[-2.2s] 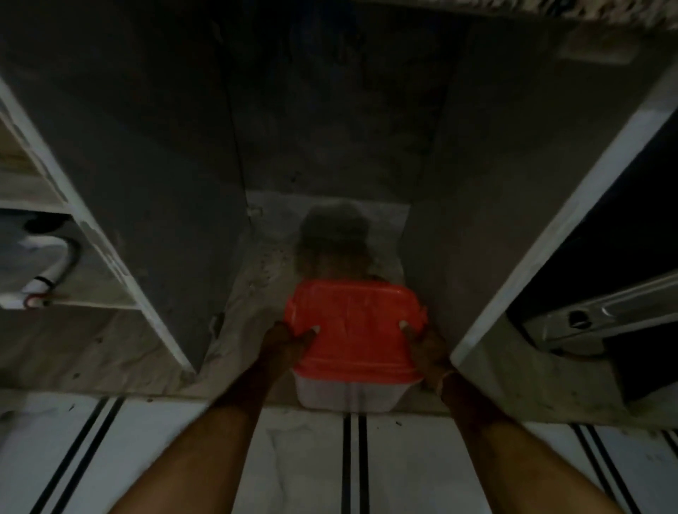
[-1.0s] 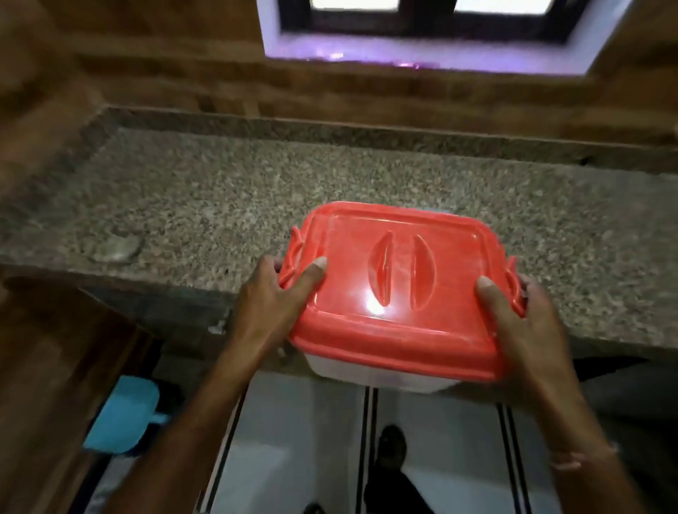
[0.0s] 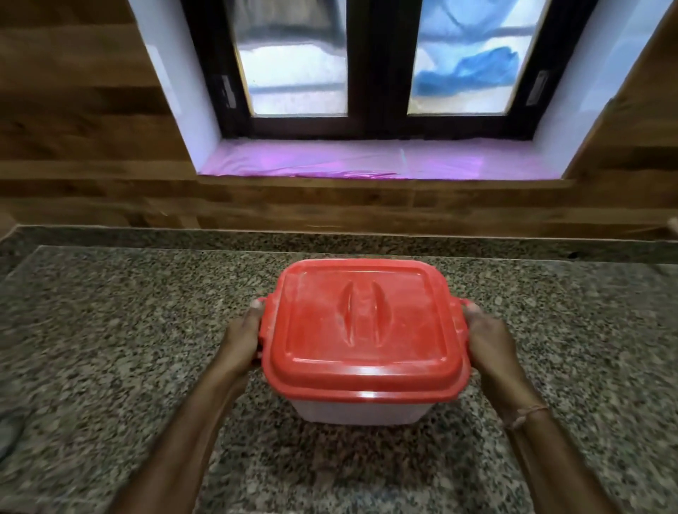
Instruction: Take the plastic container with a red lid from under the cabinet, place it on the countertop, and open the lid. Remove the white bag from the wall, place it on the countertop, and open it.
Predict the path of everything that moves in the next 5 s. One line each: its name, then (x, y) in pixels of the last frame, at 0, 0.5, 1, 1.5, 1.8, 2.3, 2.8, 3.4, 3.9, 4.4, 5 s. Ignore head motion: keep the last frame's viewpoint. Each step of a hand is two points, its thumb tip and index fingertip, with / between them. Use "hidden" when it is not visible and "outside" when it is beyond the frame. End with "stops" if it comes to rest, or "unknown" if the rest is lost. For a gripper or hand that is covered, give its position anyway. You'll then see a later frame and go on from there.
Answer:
translucent plastic container: (363, 382) (350, 359) stops
red plastic lid: (364, 326) (363, 327) (351, 320) (430, 285) (556, 311) (499, 370) (490, 378) (489, 366) stops
left hand: (259, 296)/(285, 322) (278, 297)/(273, 290) (274, 295)/(252, 273) (353, 246)/(316, 222) (494, 285)/(442, 254) (503, 324)/(451, 279) (510, 322)/(459, 279) (372, 314)/(320, 265) outside outside unknown
right hand: (467, 304)/(448, 325) (451, 305)/(427, 311) (424, 304)/(435, 292) (507, 282)/(527, 267) (656, 321)/(655, 307) (562, 370)/(573, 358) (558, 386)/(576, 368) (458, 277)/(459, 253) outside/(22, 242) outside outside

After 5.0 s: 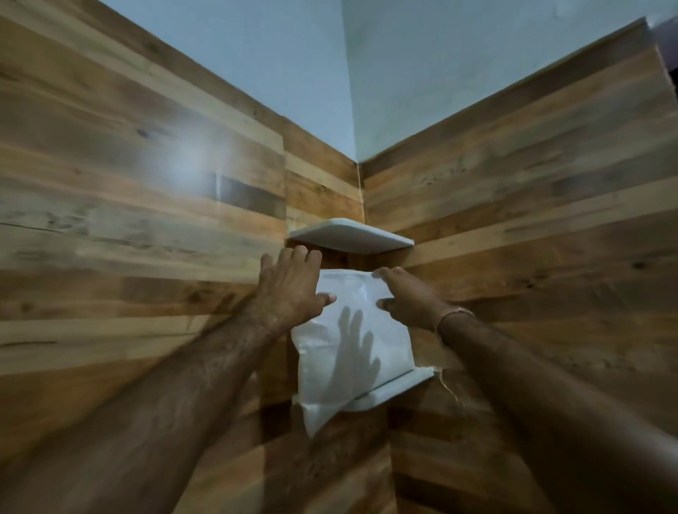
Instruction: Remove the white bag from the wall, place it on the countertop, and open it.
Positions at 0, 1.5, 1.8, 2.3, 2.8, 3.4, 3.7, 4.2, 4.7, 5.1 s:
white plastic zip bag: (352, 341) outside hidden hidden hidden hidden hidden hidden hidden hidden
left hand: (335, 291)/(315, 256) outside unknown
right hand: (377, 304)/(372, 275) outside unknown

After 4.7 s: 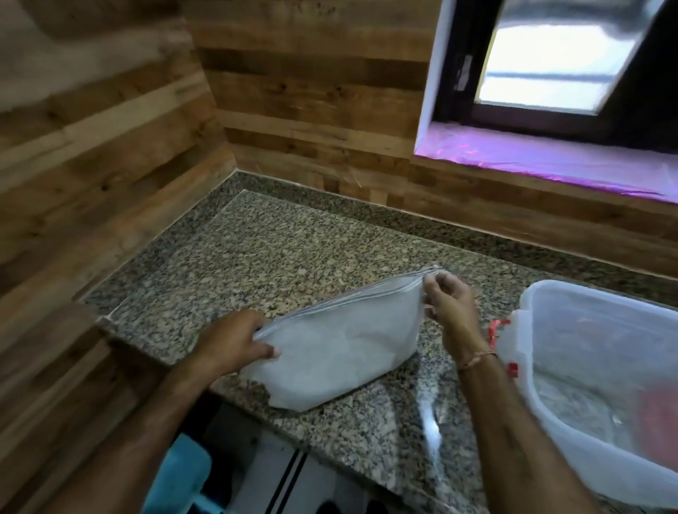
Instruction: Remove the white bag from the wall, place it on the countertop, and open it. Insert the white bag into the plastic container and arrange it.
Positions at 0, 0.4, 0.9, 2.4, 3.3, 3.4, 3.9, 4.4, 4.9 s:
white plastic zip bag: (341, 341) (341, 335) (340, 337) (332, 356) outside outside outside (673, 362) outside
left hand: (282, 352)/(268, 346) (259, 342)/(252, 341) (252, 346)/(259, 347) (295, 338)/(295, 351) (619, 278)/(589, 270) (619, 303)/(592, 289) (586, 302)/(583, 297) (609, 317)/(570, 291) (590, 313)/(573, 298)
right hand: (426, 277)/(423, 284) (422, 292)/(421, 301) (423, 313)/(420, 322) (392, 348)/(392, 352) outside outside outside outside outside

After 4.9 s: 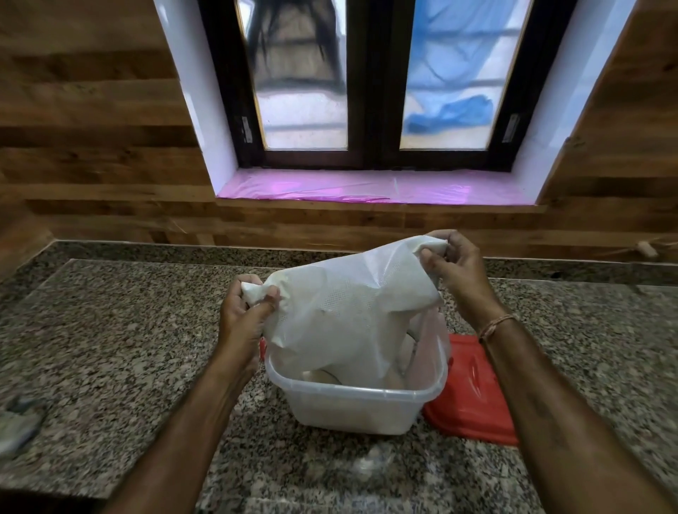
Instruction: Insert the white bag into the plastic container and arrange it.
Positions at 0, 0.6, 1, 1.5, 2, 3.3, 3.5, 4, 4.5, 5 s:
white plastic zip bag: (347, 311) (352, 318) (352, 321) (359, 324) (356, 315) (353, 321) (352, 325) (350, 324) (351, 311) (353, 312)
left hand: (279, 290)/(263, 282) (274, 284)/(262, 285) (274, 284)/(266, 291) (392, 271)/(384, 274) (358, 251)/(358, 258) (367, 263)/(364, 268) (377, 274)/(371, 278) (349, 270)/(333, 272) (324, 287)/(268, 250) (310, 275)/(299, 253)
right hand: (423, 255)/(425, 243) (435, 252)/(433, 255) (441, 253)/(436, 262) (430, 252)/(428, 252) (431, 298)/(423, 284) (419, 257)/(425, 236) (403, 269)/(406, 237) (395, 270)/(399, 271) (380, 262)/(387, 268) (390, 269)/(398, 276)

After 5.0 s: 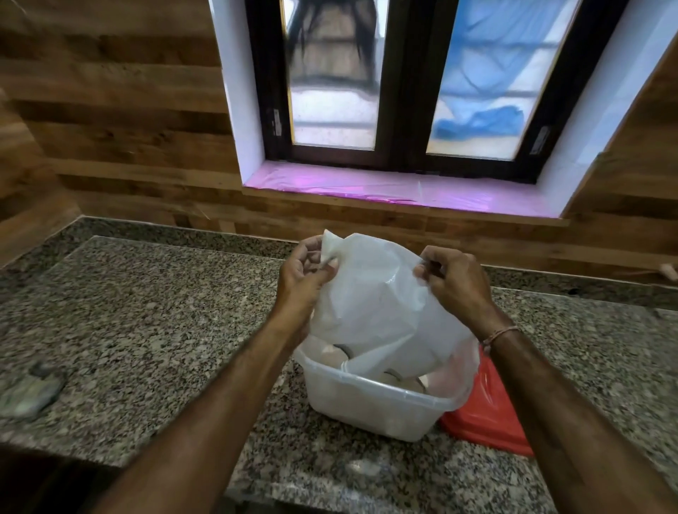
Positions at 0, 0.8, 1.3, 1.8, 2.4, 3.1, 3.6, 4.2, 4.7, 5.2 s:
white plastic zip bag: (379, 305) (388, 292) (386, 315) (382, 308) (384, 288) (385, 285) (387, 287) (390, 283) (355, 243) (219, 323)
left hand: (340, 265)/(331, 244) (366, 329)/(340, 316) (400, 274)/(386, 239) (374, 249)/(362, 252) (319, 256)/(294, 249) (329, 274)/(325, 274) (316, 255)/(297, 253) (330, 274)/(327, 251) (280, 233)/(278, 213) (154, 323)/(151, 307)
right hand: (418, 267)/(426, 274) (428, 250)/(424, 254) (411, 257)/(404, 261) (428, 262)/(449, 267) (468, 268)/(468, 261) (443, 306)/(443, 288) (448, 315)/(452, 296) (463, 300)/(463, 287) (428, 238)/(420, 231) (269, 310)/(276, 307)

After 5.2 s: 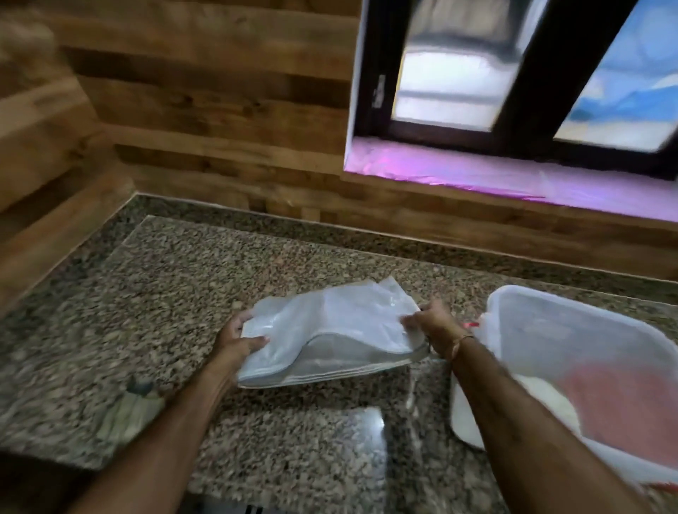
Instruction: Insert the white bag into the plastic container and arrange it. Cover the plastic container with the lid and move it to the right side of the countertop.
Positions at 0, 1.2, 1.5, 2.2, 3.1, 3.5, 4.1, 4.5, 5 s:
translucent plastic container: (572, 382) (572, 382) (572, 382) (572, 382) (572, 382) (572, 382) (572, 382) (572, 382) (573, 445)
red plastic lid: (625, 415) (625, 415) (625, 415) (625, 415) (659, 426) outside (580, 358) (569, 364) (571, 363)
white plastic zip bag: (328, 332) (321, 348) (315, 352) stops
left hand: (270, 337)/(258, 315) (285, 343)/(260, 315) (400, 298)/(370, 260) outside outside outside (577, 353)/(496, 325) (554, 354)/(492, 320) (563, 361)/(487, 332)
right hand: (401, 326)/(408, 322) (381, 335)/(392, 316) (467, 288)/(478, 263) outside outside outside outside outside outside

